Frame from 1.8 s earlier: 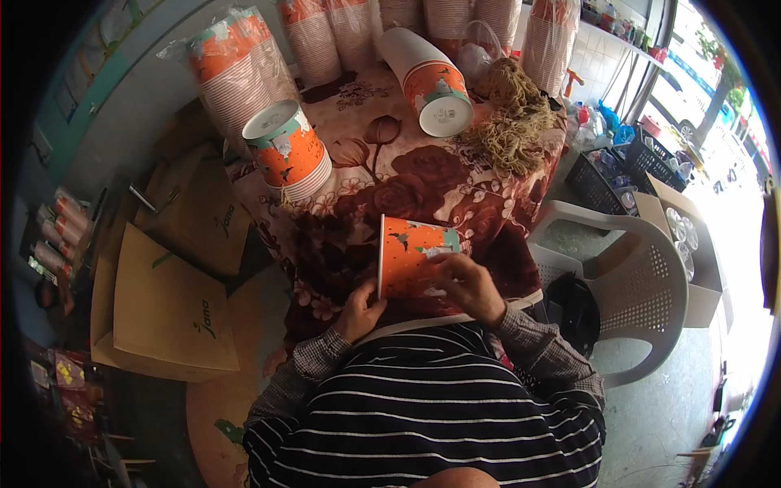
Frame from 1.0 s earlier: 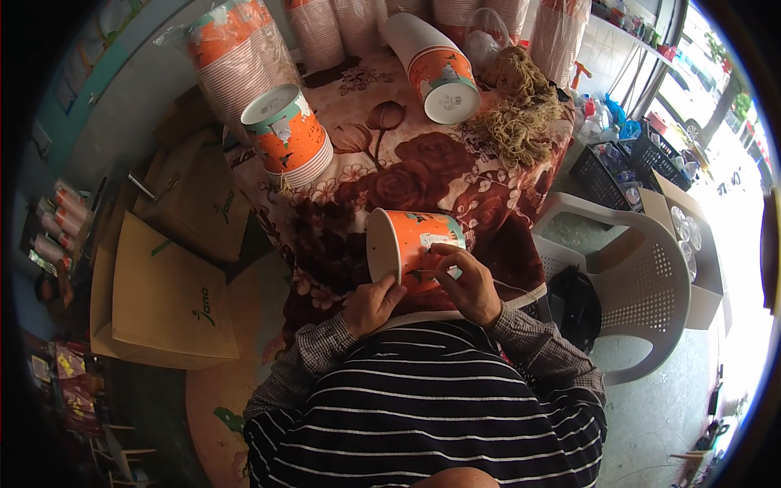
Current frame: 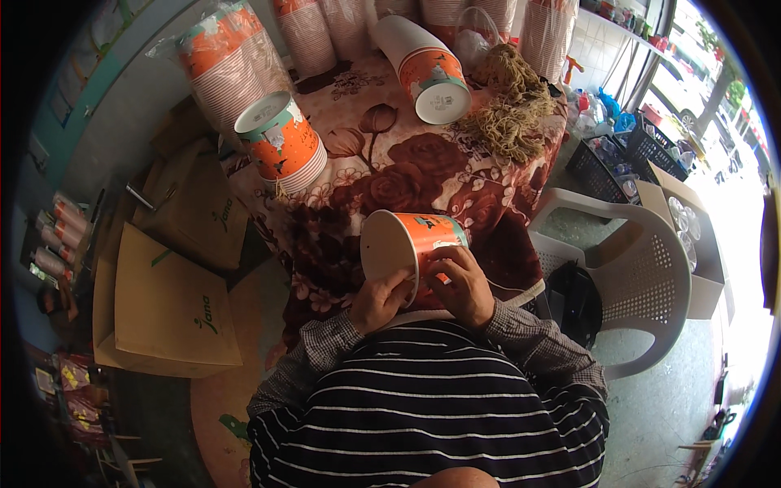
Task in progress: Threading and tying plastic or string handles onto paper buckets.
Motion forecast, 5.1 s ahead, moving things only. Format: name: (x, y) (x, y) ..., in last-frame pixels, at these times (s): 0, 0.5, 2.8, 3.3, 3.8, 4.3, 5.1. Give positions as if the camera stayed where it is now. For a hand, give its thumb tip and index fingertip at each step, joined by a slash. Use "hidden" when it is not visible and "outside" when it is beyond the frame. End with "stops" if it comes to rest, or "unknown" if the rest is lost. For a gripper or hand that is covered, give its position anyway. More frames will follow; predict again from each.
orange printed paper bucket: (410, 249) (399, 245) (404, 270) stops
left hand: (410, 286)/(418, 266) (411, 289)/(413, 279) (420, 224)/(423, 224) (412, 214)/(417, 216) (416, 218)/(418, 218) (422, 216)/(423, 216) (416, 217)/(416, 219)
right hand: (432, 280)/(434, 270) (442, 295)/(430, 274) (442, 194)/(443, 189) (432, 225)/(430, 213) (435, 215)/(433, 208) (429, 227)/(426, 224) (427, 221)/(425, 220)

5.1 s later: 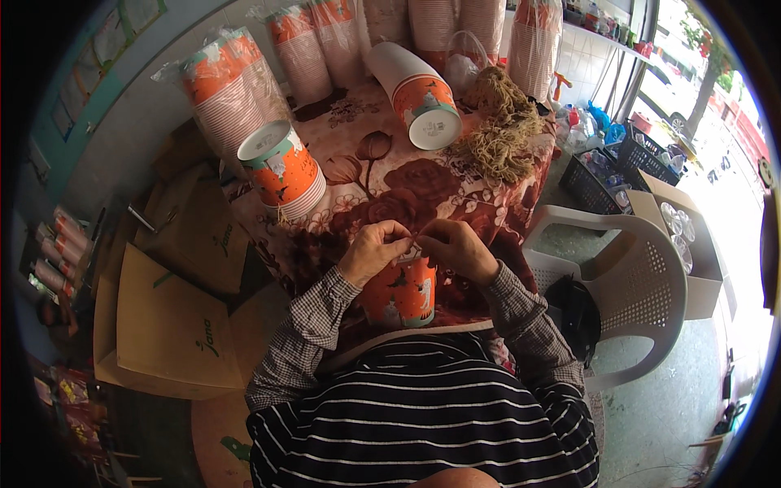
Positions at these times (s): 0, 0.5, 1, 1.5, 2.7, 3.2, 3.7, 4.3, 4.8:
left hand: (413, 239)/(413, 240) (411, 240)/(411, 239) (414, 240)/(411, 239) (420, 245)/(419, 242) (406, 240)/(409, 226) (406, 236)/(408, 225) (407, 244)/(410, 235) (414, 245)/(415, 244) (413, 244)/(414, 244)

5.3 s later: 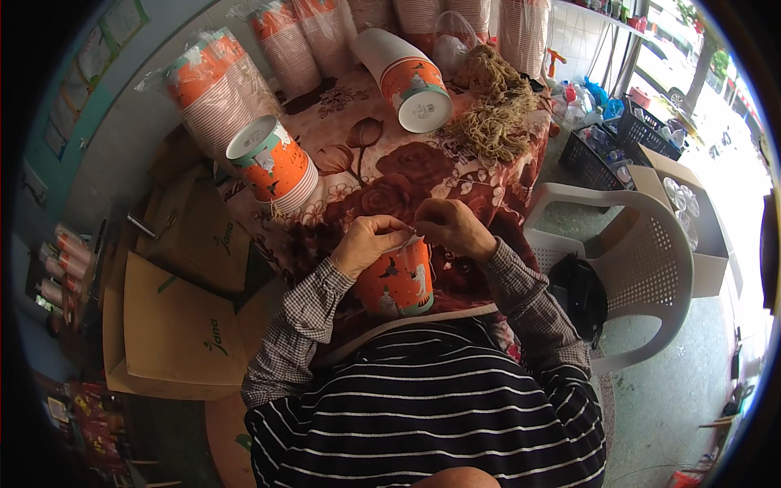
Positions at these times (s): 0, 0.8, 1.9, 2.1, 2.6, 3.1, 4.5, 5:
orange printed paper bucket: (394, 277) (396, 274) (407, 267) (408, 269) (410, 266) (411, 270) (416, 266) (395, 281)
piece of tan twine: (415, 233) (411, 225) (413, 237) (411, 238) hidden hidden hidden (391, 332)
left hand: (410, 231)/(412, 230) (404, 226)/(408, 225) (416, 248)/(413, 237) (414, 247)/(411, 237) (401, 241)/(399, 237) (405, 255)/(401, 251) (401, 254)/(399, 250) (357, 292)/(358, 284)
right hand: (422, 227)/(421, 225) (426, 220)/(423, 222) (421, 233)/(422, 234) (418, 237)/(418, 236) (430, 234)/(429, 216) (431, 255)/(428, 234) (457, 334)/(426, 321) (413, 424)/(354, 417)

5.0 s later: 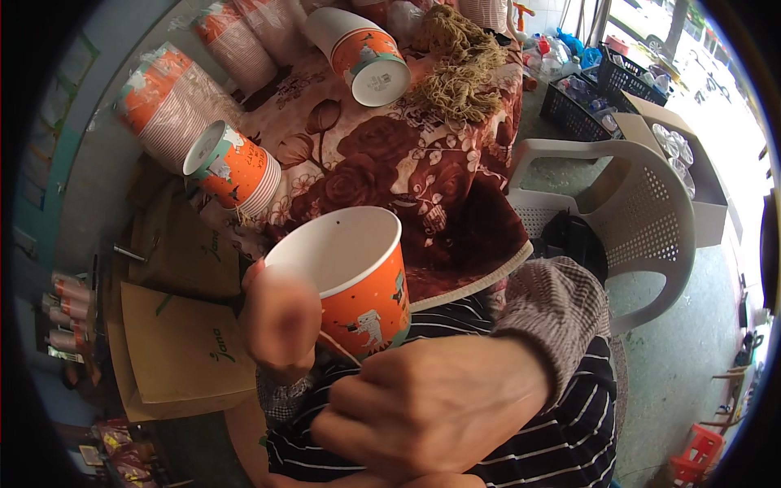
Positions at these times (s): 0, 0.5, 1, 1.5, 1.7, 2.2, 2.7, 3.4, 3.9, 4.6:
orange printed paper bucket: (348, 283) (317, 260) (343, 255) (361, 243) (358, 242) (337, 243) (340, 243) (340, 243) (340, 243) (360, 245)
piece of tan twine: (340, 349) (299, 335) (331, 279) (379, 236) (350, 202) (361, 221) (371, 245) (371, 251) (380, 252) (338, 230)
left hand: (310, 301)/(308, 293) (260, 298)/(254, 292) (275, 235)/(271, 221) (322, 227)/(319, 215) (309, 218)/(314, 207) (381, 253)/(405, 240) (358, 253)/(357, 247) (356, 249)/(350, 249) (376, 252)/(369, 251) (344, 251)/(341, 231)
right hand: (368, 452)/(295, 456) (253, 413)/(271, 372) (423, 335)/(382, 323) (398, 243)/(386, 240) (406, 221)/(397, 224) (411, 219)/(394, 215) (403, 242)/(393, 237) (393, 252)/(394, 249) (390, 259)/(390, 251) (447, 159)/(446, 164)

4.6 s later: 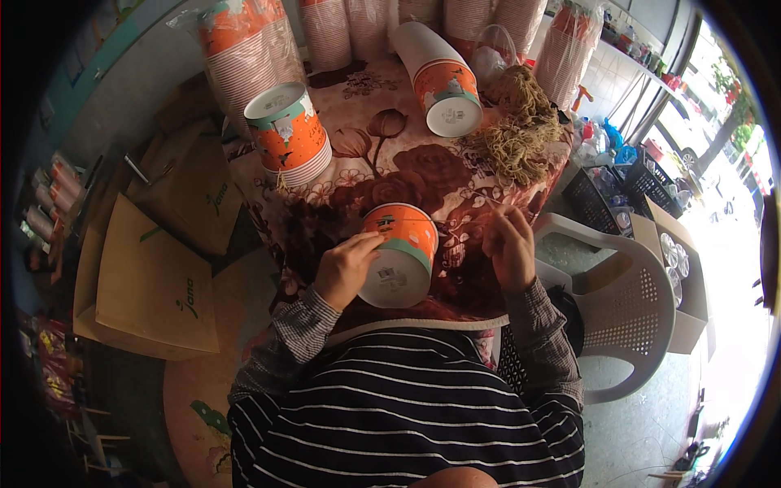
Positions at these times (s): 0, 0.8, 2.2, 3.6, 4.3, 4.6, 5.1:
orange printed paper bucket: (397, 255) (401, 255) (388, 278) (393, 287) (390, 289) stops
piece of tan twine: (381, 234) hidden (418, 277) (415, 269) (397, 243) (391, 248) (400, 253)
left hand: (378, 255)/(384, 236) (350, 267)/(348, 251) (389, 264)/(391, 255) (410, 266)/(411, 260) (396, 236)/(392, 232) (380, 232)/(378, 227) (404, 254)/(399, 240)
right hand: (501, 211)/(499, 214) (468, 235)/(467, 237) (432, 277)/(434, 270) (426, 285)/(427, 272) (403, 251)/(400, 243) (400, 250)/(398, 245) (404, 254)/(404, 241)

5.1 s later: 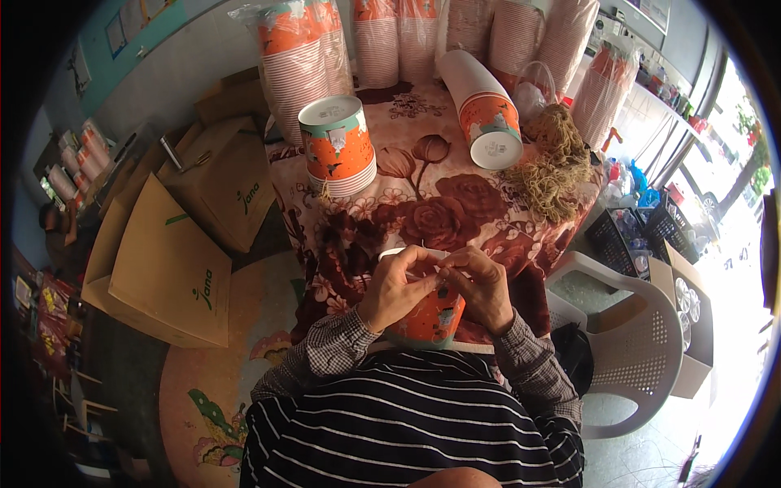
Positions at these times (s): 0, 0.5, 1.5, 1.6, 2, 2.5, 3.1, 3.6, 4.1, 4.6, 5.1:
orange printed paper bucket: (425, 305) (424, 304) (432, 302) (432, 301) (432, 302) (432, 300) (435, 298) (440, 304) stops
piece of tan twine: (441, 273) (439, 267) (437, 265) (437, 265) (437, 267) (439, 265) (442, 262) (456, 264) (453, 258) (449, 268) (447, 271)
left hand: (444, 275)/(440, 261) (436, 269)/(438, 260) (434, 264)/(441, 263) (434, 263)/(440, 262) (434, 267)/(441, 262) (430, 273)/(432, 270) (426, 250)/(429, 247) (456, 265)/(460, 248) (453, 267)/(452, 247) (445, 260)/(442, 252) (441, 269)/(445, 257)
right hand: (444, 274)/(445, 262) (452, 245)/(438, 235) (447, 263)/(442, 248) (444, 262)/(438, 246) (446, 263)/(440, 254) (459, 253)/(460, 252) (463, 256)/(463, 257) (460, 272)/(461, 267) (467, 259)/(460, 256) (457, 270)/(461, 267) (455, 275)/(458, 271)

